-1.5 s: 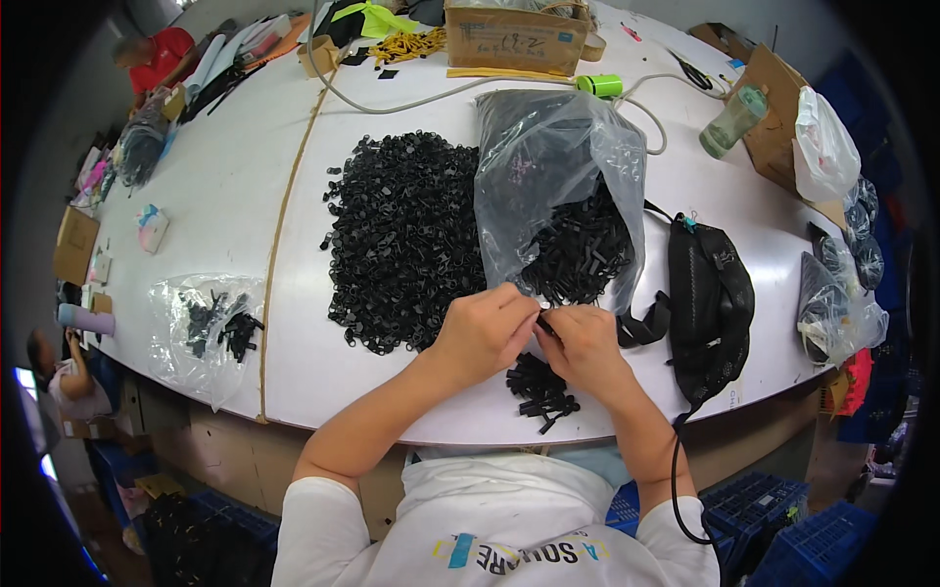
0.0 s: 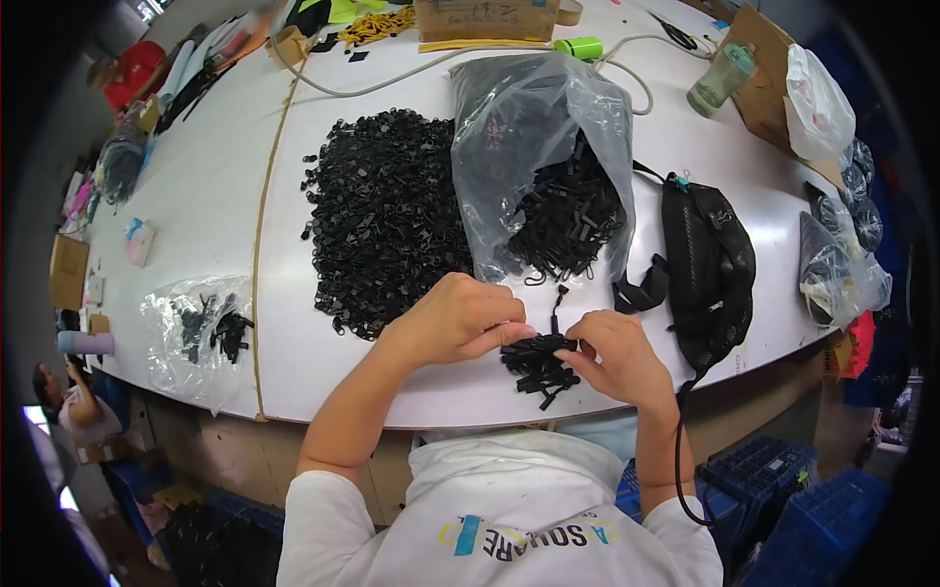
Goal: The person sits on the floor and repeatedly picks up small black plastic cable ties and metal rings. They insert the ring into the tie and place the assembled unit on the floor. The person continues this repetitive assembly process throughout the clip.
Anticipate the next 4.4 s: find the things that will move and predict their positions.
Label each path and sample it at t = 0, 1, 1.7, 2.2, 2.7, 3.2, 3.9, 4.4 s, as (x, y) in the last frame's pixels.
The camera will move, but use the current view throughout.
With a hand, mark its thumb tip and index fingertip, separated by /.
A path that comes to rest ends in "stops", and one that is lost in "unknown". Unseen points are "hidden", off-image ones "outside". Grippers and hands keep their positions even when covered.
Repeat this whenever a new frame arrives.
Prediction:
black corded zipper pull: hidden hidden (576, 238) (540, 269) (524, 275) (490, 303) (514, 311) (522, 304)
left hand: (525, 332)/(505, 324) (551, 352)/(564, 324) (519, 357)/(522, 333) (454, 354)/(443, 336) (463, 329)/(459, 328) (465, 299)/(452, 307) (492, 300)/(483, 311) (497, 285)/(489, 302)
right hand: (560, 357)/(578, 344) (558, 253)/(564, 240) (586, 230)/(578, 232) (546, 261)/(548, 263) (530, 282)/(532, 282) (498, 312)/(497, 304) (510, 311)/(502, 299) (516, 315)/(514, 299)

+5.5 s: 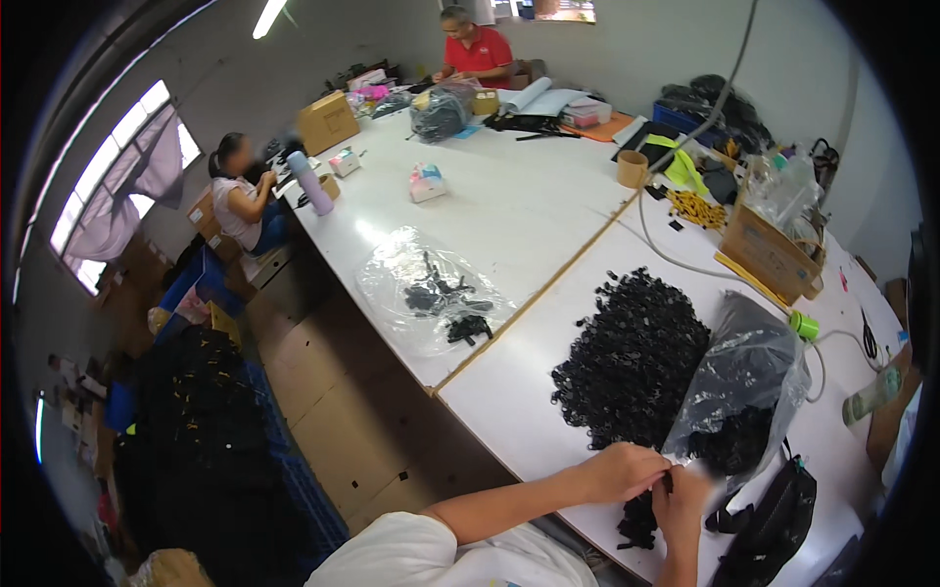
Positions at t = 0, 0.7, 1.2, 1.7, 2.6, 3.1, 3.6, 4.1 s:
clear plastic bag of black zipper pulls: (739, 390) (739, 390) (739, 390) (739, 390) (739, 390) (739, 390) (749, 383) (761, 369)
black corded zipper pull: (668, 478) (654, 477) (636, 500) (626, 525) hidden hidden hidden hidden
black metal zipper slider: hidden (652, 464) (631, 491) (611, 508) hidden hidden hidden hidden
handful of black zipper pulls: hidden hidden hidden hidden (734, 423) (731, 415) (732, 405) (751, 385)
left hand: (652, 476)/(664, 462) (651, 455)/(650, 458) (630, 490)/(629, 483) (609, 505)/(601, 495) (642, 462)/(641, 455) (685, 441)/(693, 434) (696, 426)/(725, 410) (719, 402)/(741, 395)
right hand: (657, 477)/(666, 480) (647, 481)/(657, 489) (631, 504)/(645, 503) (623, 540)/(644, 535) (718, 458)/(721, 458) (724, 441)/(726, 445) (730, 410)/(736, 411) (749, 394)/(756, 390)

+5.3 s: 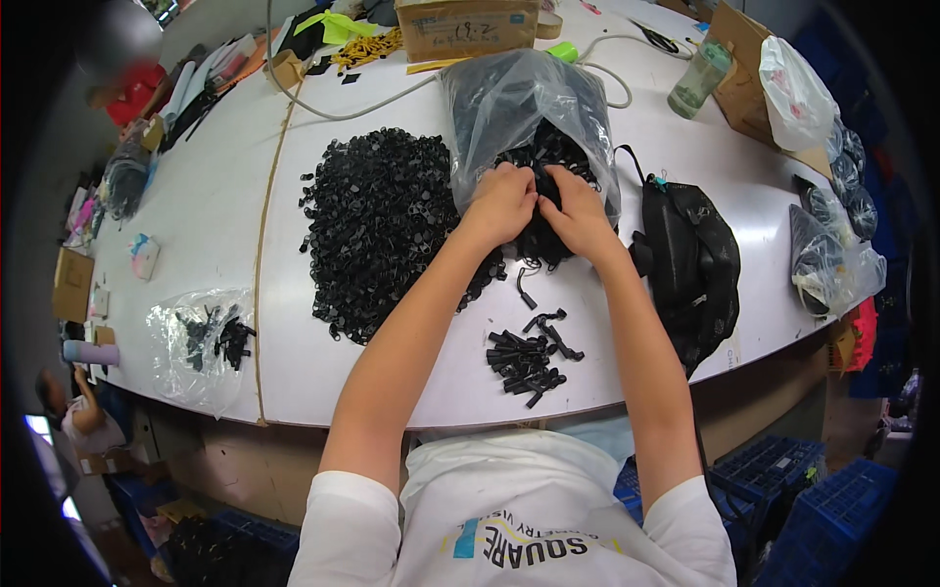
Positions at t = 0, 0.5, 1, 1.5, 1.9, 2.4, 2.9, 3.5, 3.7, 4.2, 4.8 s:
handful of black zipper pulls: (542, 182) (548, 214) (532, 205) (532, 205) hidden hidden hidden hidden hidden hidden hidden
black corded zipper pull: hidden hidden hidden (511, 239) (489, 271) (486, 277) (490, 279) (480, 305) (478, 303) (467, 296) (477, 301)
left hand: (531, 195)/(524, 191) (531, 210)/(528, 205) (524, 232)/(520, 228) (467, 280)/(464, 280) (467, 275)/(459, 283) (475, 276)/(465, 283) (480, 272)/(480, 283) (458, 282)/(469, 282) (464, 289)/(474, 282) (455, 291)/(466, 283) (466, 290)/(466, 288)
right hand: (540, 201)/(546, 169) (536, 252)/(551, 238) (532, 270)/(544, 265) (514, 244)/(541, 251) (498, 281)/(499, 271) (500, 289)/(496, 277) (497, 291)/(494, 274) (480, 320)/(496, 310) (473, 319)/(487, 308) stops

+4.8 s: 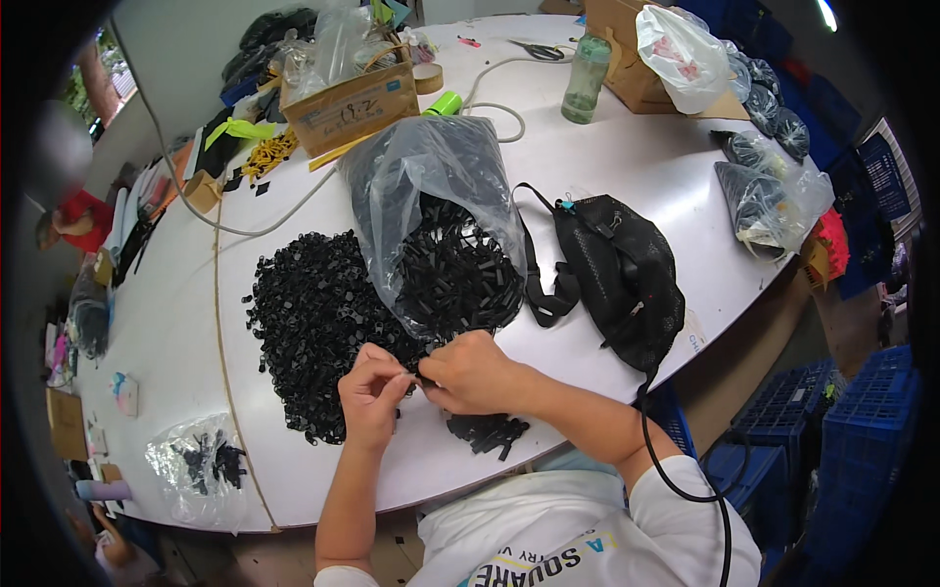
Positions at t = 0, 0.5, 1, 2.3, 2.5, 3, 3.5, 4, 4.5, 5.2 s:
black corded zipper pull: (423, 380) (405, 386) (414, 379) (439, 405) (462, 401) hidden hidden hidden hidden hidden
black metal zipper slider: (413, 377) (397, 379) (408, 377) (432, 403) (446, 398) hidden hidden hidden hidden hidden
black corded zipper pull: hidden hidden hidden hidden hidden hidden (445, 282) (457, 288) (470, 292) (423, 353)
left hand: (409, 375)/(409, 373) (396, 369)/(389, 378) (405, 372)/(399, 371) (434, 399)/(415, 403) (443, 401)/(421, 403) (410, 420)/(389, 388) (409, 401)/(390, 387) (422, 387)/(406, 380) (416, 382)/(409, 381) (417, 381)/(413, 373)
right hand: (425, 391)/(436, 376) (413, 399)/(437, 395) (415, 391)/(434, 384) (441, 408)/(461, 400) (476, 411)/(493, 404) (487, 356)/(478, 315) (444, 288)/(451, 281) (456, 282)/(461, 284) (472, 260)/(468, 278) (429, 342)/(431, 347)

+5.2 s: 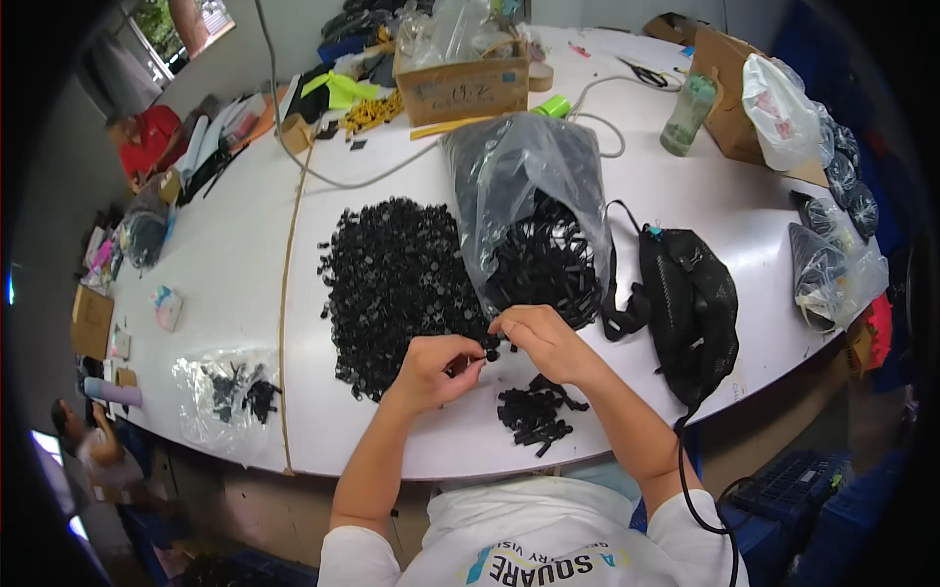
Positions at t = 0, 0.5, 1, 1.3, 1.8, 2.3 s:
black corded zipper pull: (495, 336) (497, 337) (494, 361) (499, 375) (499, 374) (495, 358)
black metal zipper slider: (483, 358) (488, 359) (485, 365) (493, 377) (493, 373) (486, 361)
right hand: (505, 327)/(503, 333) (502, 336)/(510, 334) (497, 363)/(492, 354) (508, 382)/(505, 374) (510, 377)/(501, 374) (496, 364)/(492, 365)

